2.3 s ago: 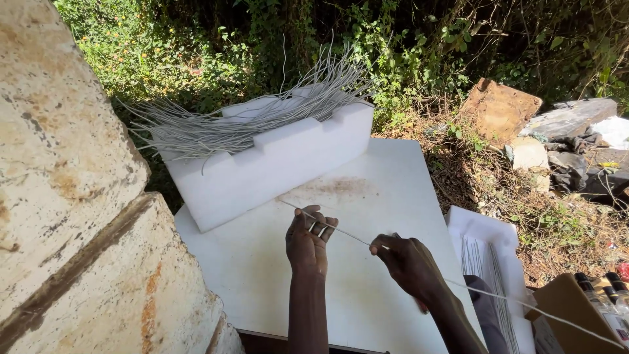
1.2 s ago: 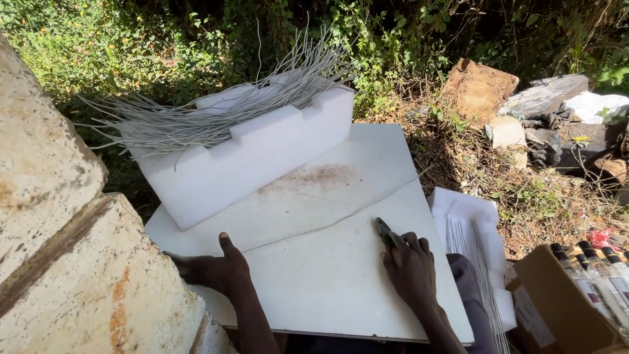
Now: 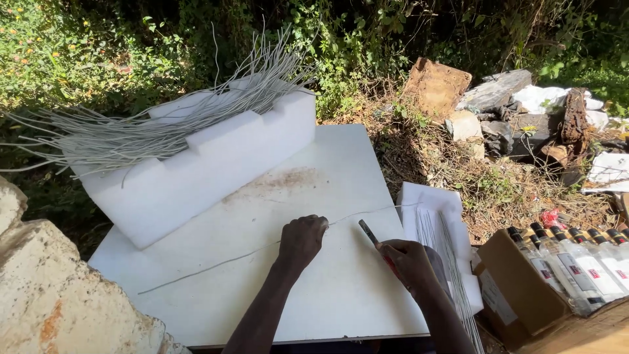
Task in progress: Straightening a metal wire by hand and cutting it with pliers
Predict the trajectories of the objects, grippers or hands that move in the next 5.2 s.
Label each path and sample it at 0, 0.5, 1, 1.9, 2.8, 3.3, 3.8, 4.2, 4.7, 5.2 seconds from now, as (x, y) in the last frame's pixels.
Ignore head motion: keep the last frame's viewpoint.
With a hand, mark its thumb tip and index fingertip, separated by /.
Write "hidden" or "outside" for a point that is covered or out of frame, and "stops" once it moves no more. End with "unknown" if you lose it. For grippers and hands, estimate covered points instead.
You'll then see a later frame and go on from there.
long gray metal wire: (279, 242) (265, 243) (267, 243) (264, 243) (242, 242) (239, 247) (239, 244) stops
red-handled pliers: (376, 243) (390, 234) (399, 239) (387, 211) (405, 218) (391, 205) (389, 204) (388, 204) (389, 199) (378, 211)
left hand: (319, 226)/(319, 233) (291, 230)/(292, 235) (294, 230)/(294, 230) (293, 232)/(294, 234) (285, 229)/(286, 228) (283, 231)/(285, 236) (284, 230)/(283, 237) stops
right hand: (378, 247)/(376, 253) (394, 240)/(382, 244) (404, 244)/(402, 235) (391, 219)/(387, 202) (408, 229)/(409, 210) (396, 220)/(394, 200) (397, 212)/(394, 195) (392, 210)/(387, 193) (394, 213)/(390, 195) (386, 221)/(379, 202)

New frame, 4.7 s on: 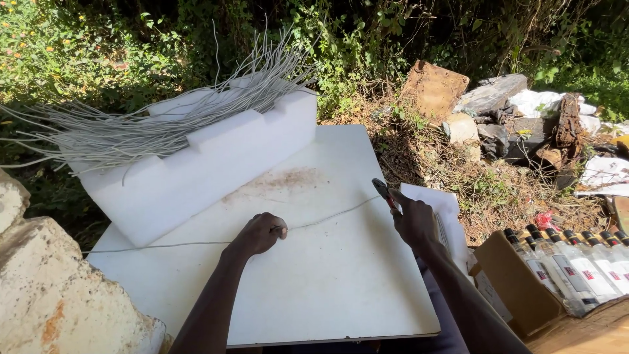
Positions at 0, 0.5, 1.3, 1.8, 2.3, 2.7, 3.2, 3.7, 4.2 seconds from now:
long gray metal wire: (240, 241) (240, 242) (248, 242) (250, 243) (253, 240) (255, 246) (253, 240) (242, 239) (248, 242)
red-handled pliers: (390, 200) (380, 212) (374, 214) (366, 217) (360, 216) (359, 216) (357, 214) (349, 219) (355, 213)
left hand: (279, 232)/(282, 242) (280, 232)/(283, 242) (284, 232)/(281, 239) (286, 232)/(280, 241) (287, 231)/(281, 240) (285, 232)/(282, 240) (283, 227)/(284, 229) (284, 227)/(281, 230) (285, 227)/(280, 233)
right hand: (395, 214)/(391, 196) (388, 222)/(380, 203) (382, 226)/(375, 207) (375, 228)/(369, 208) (368, 233)/(364, 212) (366, 230)/(361, 210) (364, 228)/(360, 209) (358, 230)/(351, 212) (363, 229)/(358, 209)

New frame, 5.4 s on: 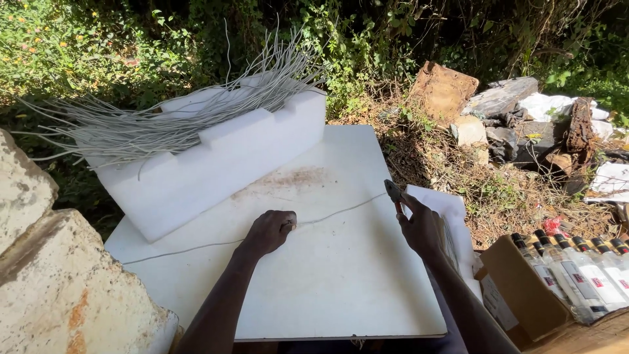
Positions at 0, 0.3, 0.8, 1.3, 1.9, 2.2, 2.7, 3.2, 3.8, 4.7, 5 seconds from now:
long gray metal wire: (255, 237) (254, 231) (246, 230) (248, 229) (255, 223) (257, 222) (254, 225) (249, 228) (249, 227) (273, 238) (275, 238)
red-handled pliers: (399, 202) (405, 220) (388, 210) (412, 207) (401, 211) (407, 212) (402, 207) (389, 203) (385, 203) (390, 229) (392, 225)
left hand: (291, 225)/(291, 227) (290, 223)/(287, 228) (292, 224)/(291, 224) (292, 221)/(292, 219) (294, 217)/(294, 213) (293, 212)/(293, 211) (290, 216)/(289, 219) (287, 217)/(288, 223) (287, 218)/(288, 223) (309, 231)/(312, 232) (308, 229)/(311, 232)
right hand: (398, 215)/(400, 197) (403, 233)/(407, 217) (395, 231)/(391, 210) (412, 224)/(416, 204) (404, 227)/(404, 208) (409, 228)/(409, 209) (407, 224)/(407, 206) (395, 216)/(390, 199) (390, 214)/(386, 196) (391, 247)/(393, 227) (396, 244)/(397, 223)

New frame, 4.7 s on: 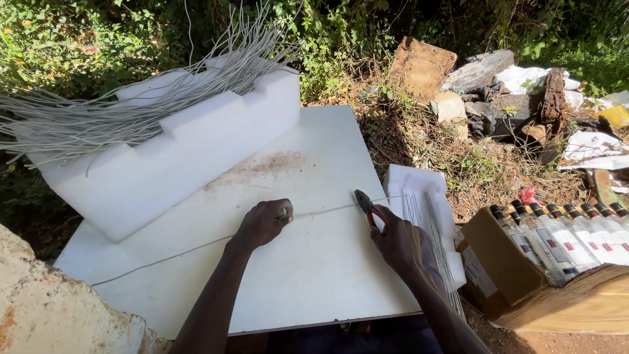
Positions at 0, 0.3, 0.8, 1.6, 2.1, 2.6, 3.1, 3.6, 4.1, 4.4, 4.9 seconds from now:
long gray metal wire: (250, 230) (252, 229) (252, 230) (270, 229) (273, 231) (284, 227) (284, 226) (282, 227) (286, 227) (273, 232) (275, 229)
red-handled pliers: (371, 211) (372, 207) (370, 201) (389, 228) (390, 228) (387, 226) (382, 221) (366, 212) (385, 225) (399, 227) (394, 220)
left hand: (288, 220)/(291, 220) (286, 217)/(290, 221) (286, 217)/(290, 218) (292, 223)/(293, 228) (300, 223)/(302, 229) (307, 226)/(310, 230) (315, 224)/(318, 218) (315, 225)/(317, 222) (311, 221)/(310, 227) (309, 215)/(311, 224) (315, 216)/(308, 226)
right hand: (372, 230)/(373, 209) (377, 226)/(377, 205) (379, 225)/(376, 200) (389, 248)/(394, 227) (389, 248)/(396, 227) (390, 248)/(387, 225) (388, 241)/(384, 217) (375, 238)/(372, 211) (384, 249)/(394, 229) (394, 247)/(399, 235) (398, 241)/(396, 218)

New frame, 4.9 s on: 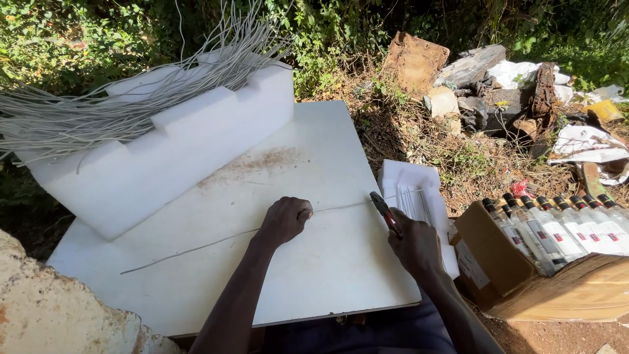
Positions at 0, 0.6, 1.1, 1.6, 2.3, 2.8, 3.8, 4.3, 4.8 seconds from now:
long gray metal wire: (268, 226) (267, 224) (269, 224) (261, 228) (257, 226) (263, 229) (277, 229) (298, 224) (297, 224)
red-handled pliers: (387, 214) (385, 213) (378, 236) (396, 196) (391, 205) (370, 232) (374, 233) (380, 230) (380, 209)
left hand: (309, 212)/(301, 222) (308, 212)/(303, 221) (294, 219)/(291, 223) (292, 227)/(292, 227) (290, 224)/(289, 230) (297, 222)/(289, 228) (286, 226)/(285, 233) (311, 216)/(310, 223) (315, 217)/(314, 222)
right hand: (391, 236)/(389, 213) (392, 230)/(392, 208) (381, 254)/(380, 233) (399, 223)/(401, 198) (397, 229)/(396, 205) (375, 251)/(375, 230) (374, 252)/(377, 235) (378, 251)/(383, 234) (382, 238)/(387, 212)

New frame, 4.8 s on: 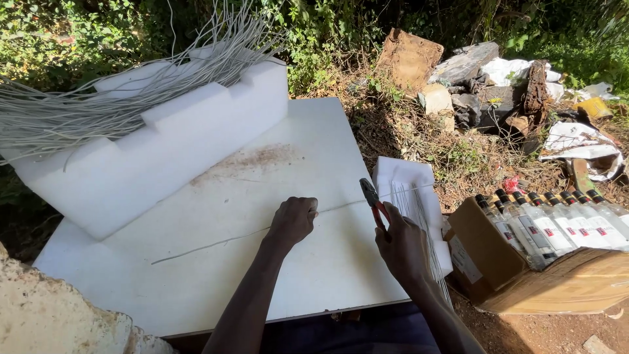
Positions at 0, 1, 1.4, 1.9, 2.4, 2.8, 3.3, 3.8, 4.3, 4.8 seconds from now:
red-handled pliers: (376, 205) (371, 224) (386, 204) (376, 217) (382, 220) (387, 218) (376, 213) (371, 221) (366, 222) (357, 244)
left hand: (312, 213)/(310, 218) (308, 222)/(300, 227) (308, 224)/(305, 230) (309, 224)/(307, 229) (280, 225)/(285, 230) (282, 225)/(285, 231) (285, 226)/(287, 232) (285, 224)/(290, 219) (275, 222)/(284, 228) (286, 220)/(286, 224)
right hand: (378, 233)/(383, 208) (376, 249)/(373, 222) (391, 232)/(391, 205) (384, 240)/(380, 214) (387, 244)/(387, 218) (389, 241)/(391, 216) (383, 240)/(382, 212) (377, 243)/(375, 214) (377, 240)/(367, 213) (367, 271)/(369, 242)

